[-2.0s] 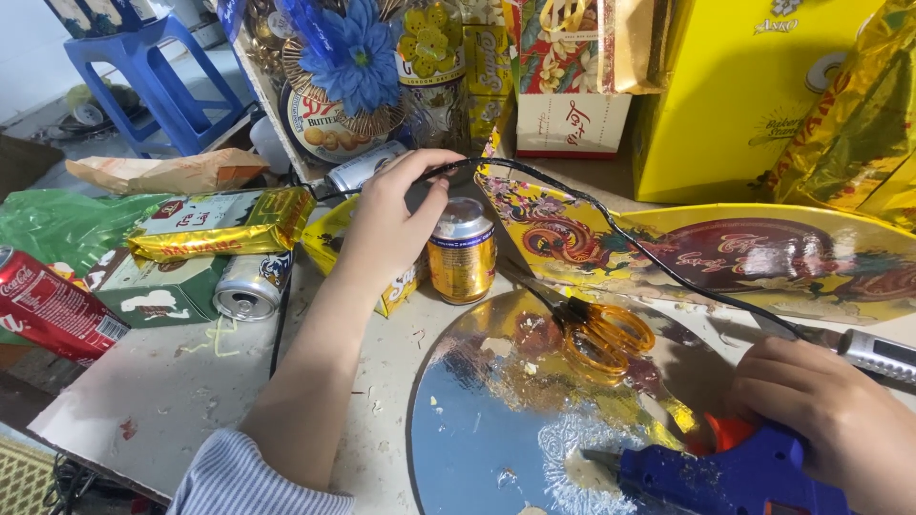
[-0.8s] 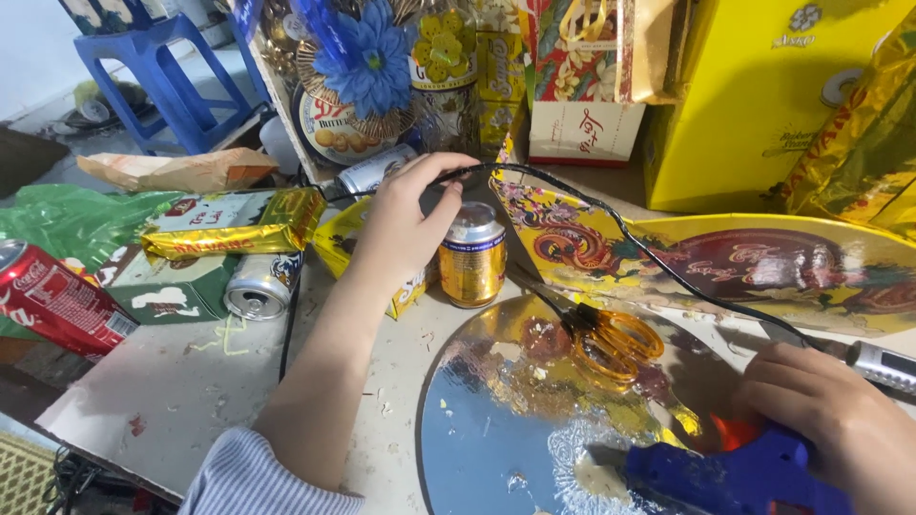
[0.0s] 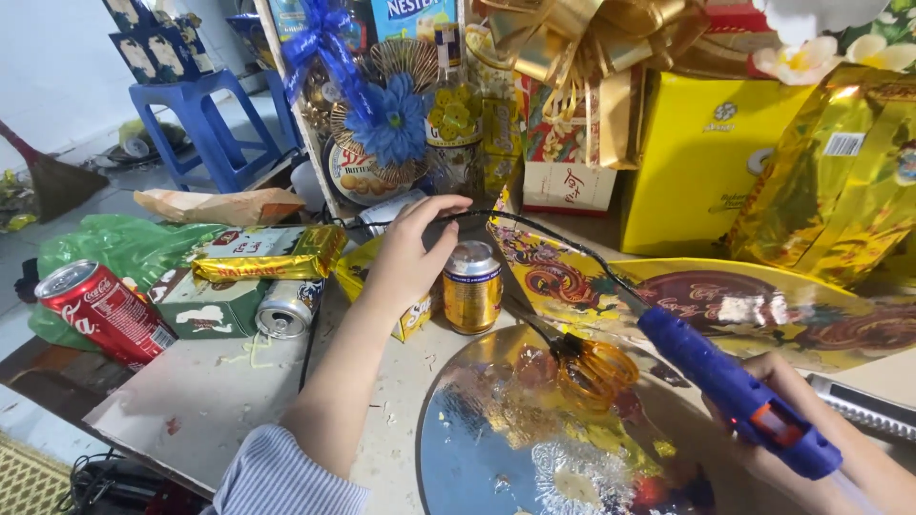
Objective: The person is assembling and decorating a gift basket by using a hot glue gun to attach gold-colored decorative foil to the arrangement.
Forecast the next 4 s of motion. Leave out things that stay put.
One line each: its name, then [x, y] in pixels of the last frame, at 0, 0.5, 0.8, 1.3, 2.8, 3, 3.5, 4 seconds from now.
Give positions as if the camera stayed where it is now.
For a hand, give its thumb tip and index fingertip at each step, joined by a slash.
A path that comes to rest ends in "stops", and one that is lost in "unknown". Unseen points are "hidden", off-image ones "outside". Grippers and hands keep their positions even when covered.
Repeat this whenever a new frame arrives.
blue hot glue gun: [737, 389] [753, 326] [727, 321] [691, 338] [674, 416] [666, 420] stops
right hand: [731, 438]/[729, 409] [754, 419]/[734, 404] [754, 417]/[729, 382] [736, 431]/[720, 360] [713, 460]/[702, 385] [696, 465]/[690, 402] [697, 464]/[695, 392] [700, 460]/[695, 401]

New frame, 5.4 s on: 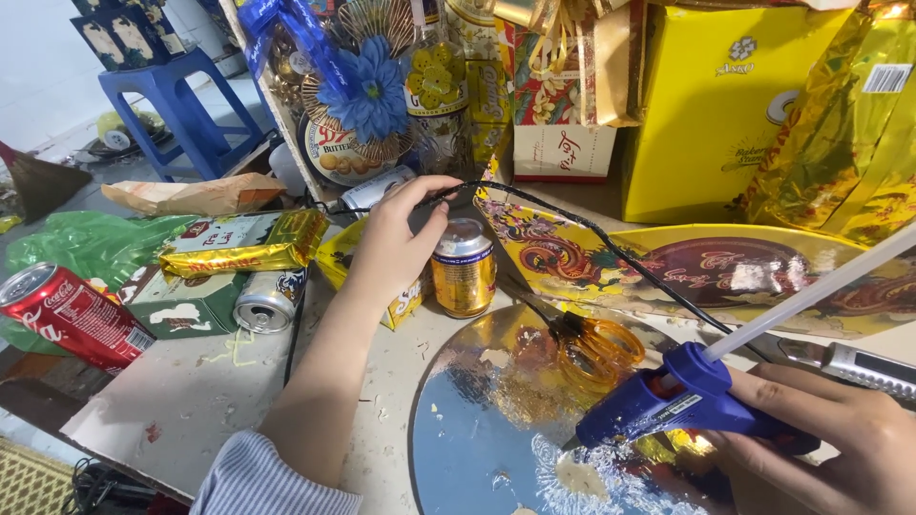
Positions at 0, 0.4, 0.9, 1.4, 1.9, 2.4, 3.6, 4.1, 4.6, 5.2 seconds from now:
blue hot glue gun: [684, 401] [685, 404] [682, 396] [681, 391] [684, 399] [687, 402] [670, 416] [679, 416] [666, 420] [673, 429]
right hand: [719, 443]/[705, 370] [732, 441]/[708, 372] [715, 439]/[700, 364] [672, 470]/[689, 410] [718, 450]/[712, 364] [726, 438]/[717, 374] [705, 450]/[695, 386] [716, 450]/[700, 384] [704, 453]/[690, 386] [709, 463]/[697, 396]

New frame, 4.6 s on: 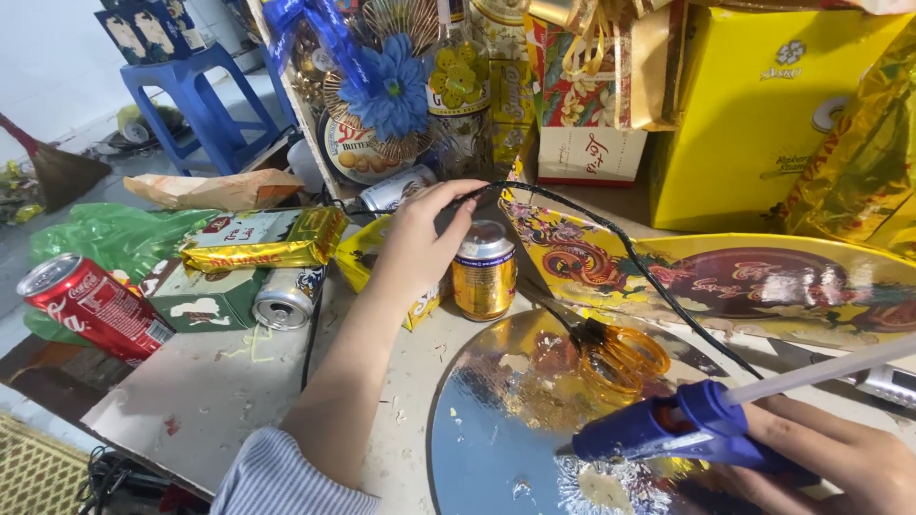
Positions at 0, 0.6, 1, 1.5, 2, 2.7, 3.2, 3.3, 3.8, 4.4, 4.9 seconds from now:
right hand: [729, 466]/[716, 397] [735, 477]/[724, 408] [744, 491]/[732, 397] [726, 477]/[711, 402] [742, 474]/[729, 405] [724, 470]/[723, 410] [735, 469]/[732, 399] [738, 471]/[737, 400] [733, 469]/[726, 388] [733, 471]/[725, 387] [728, 474]/[739, 411]

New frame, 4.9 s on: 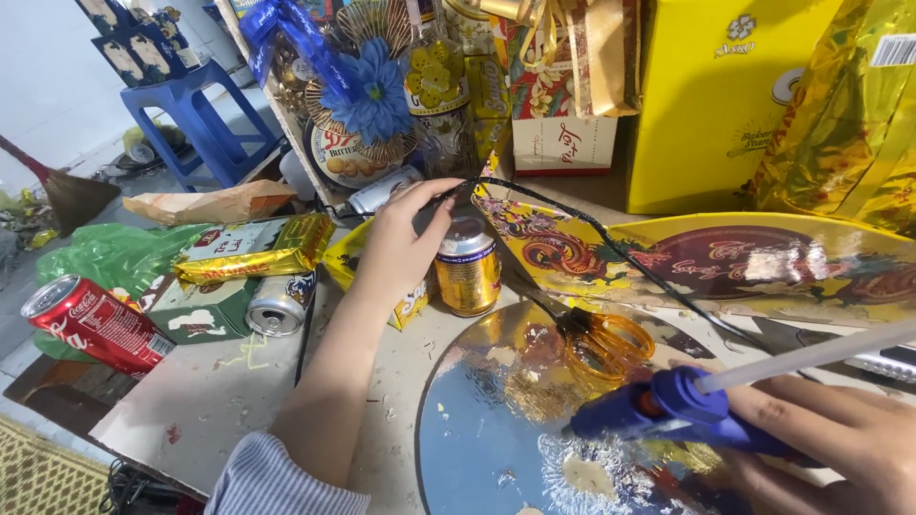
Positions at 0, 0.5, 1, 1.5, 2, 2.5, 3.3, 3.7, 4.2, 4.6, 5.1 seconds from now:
blue hot glue gun: [673, 415] [685, 416] [681, 417] [676, 370] [714, 388] [670, 375] [672, 373] [678, 373] [689, 370] [700, 373] [679, 383]
left hand: [448, 205]/[461, 179] [448, 206]/[461, 180] [446, 206]/[460, 172] [389, 176]/[393, 145] outside outside outside stops
right hand: [716, 456]/[723, 393] [728, 456]/[717, 380] [724, 451]/[721, 387] [707, 410]/[688, 361] [731, 408]/[718, 380] [701, 419]/[695, 370] [711, 423]/[707, 380] [715, 423]/[710, 390] [733, 424]/[729, 378] [741, 416]/[740, 382] [727, 424]/[724, 383]

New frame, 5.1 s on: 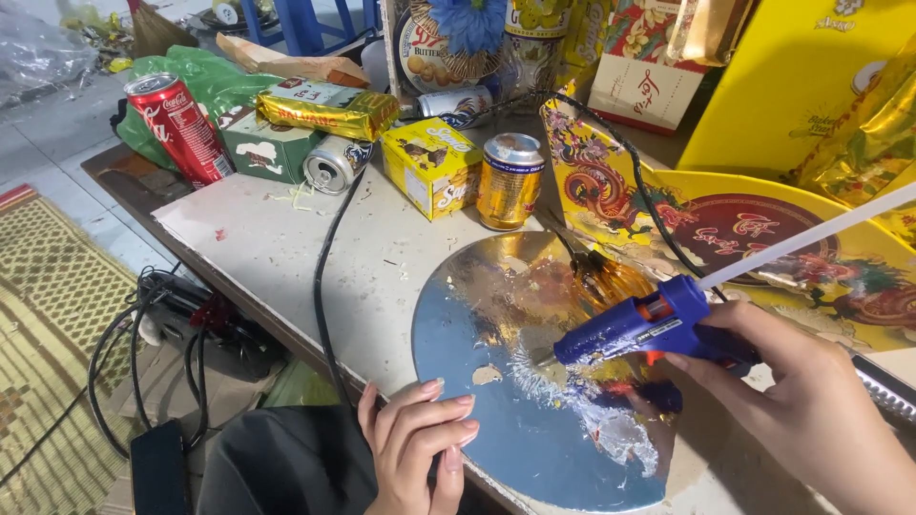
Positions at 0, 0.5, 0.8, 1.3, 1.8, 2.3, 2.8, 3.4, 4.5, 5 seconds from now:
blue hot glue gun: [655, 328] [660, 331] [669, 318] [679, 325] [667, 334] [678, 320] [670, 336] [657, 337] [669, 327] [661, 342]
right hand: [682, 370]/[694, 337] [683, 370]/[697, 339] [690, 362]/[700, 330] [700, 365]/[705, 333] [688, 373]/[694, 340] [685, 355]/[698, 328] [687, 376]/[696, 348] [675, 369]/[670, 336] [664, 364]/[682, 328] [676, 385]/[661, 333]

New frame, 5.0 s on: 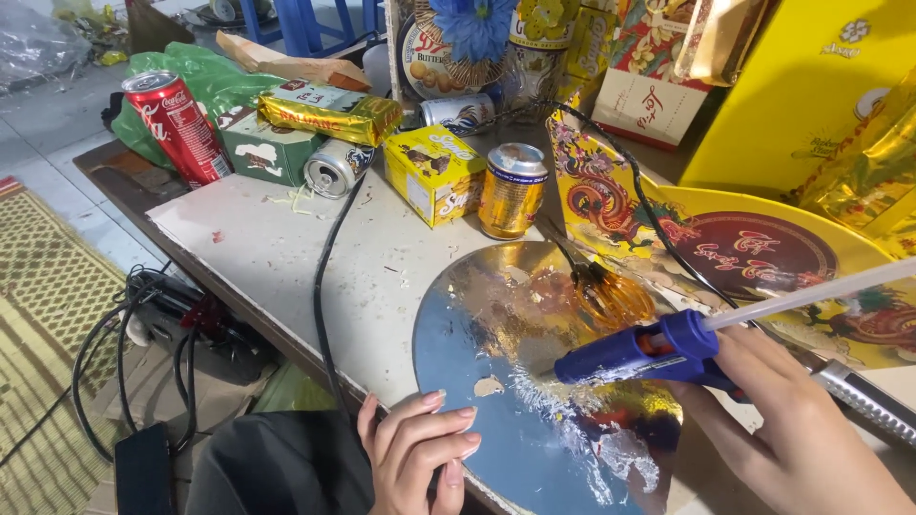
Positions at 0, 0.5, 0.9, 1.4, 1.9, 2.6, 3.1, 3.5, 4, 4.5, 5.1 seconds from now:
blue hot glue gun: [663, 356] [674, 352] [669, 334] [670, 337] [655, 347] [650, 350] [668, 339] [653, 357] [665, 342] [674, 347] [668, 349]
right hand: [678, 400]/[664, 348] [694, 381]/[693, 358] [691, 375]/[704, 330] [700, 380]/[716, 339] [685, 390]/[692, 336] [680, 392]/[683, 346] [699, 380]/[706, 330] [681, 394]/[675, 347] [693, 382]/[699, 337] [701, 387]/[704, 342] [696, 387]/[700, 346]

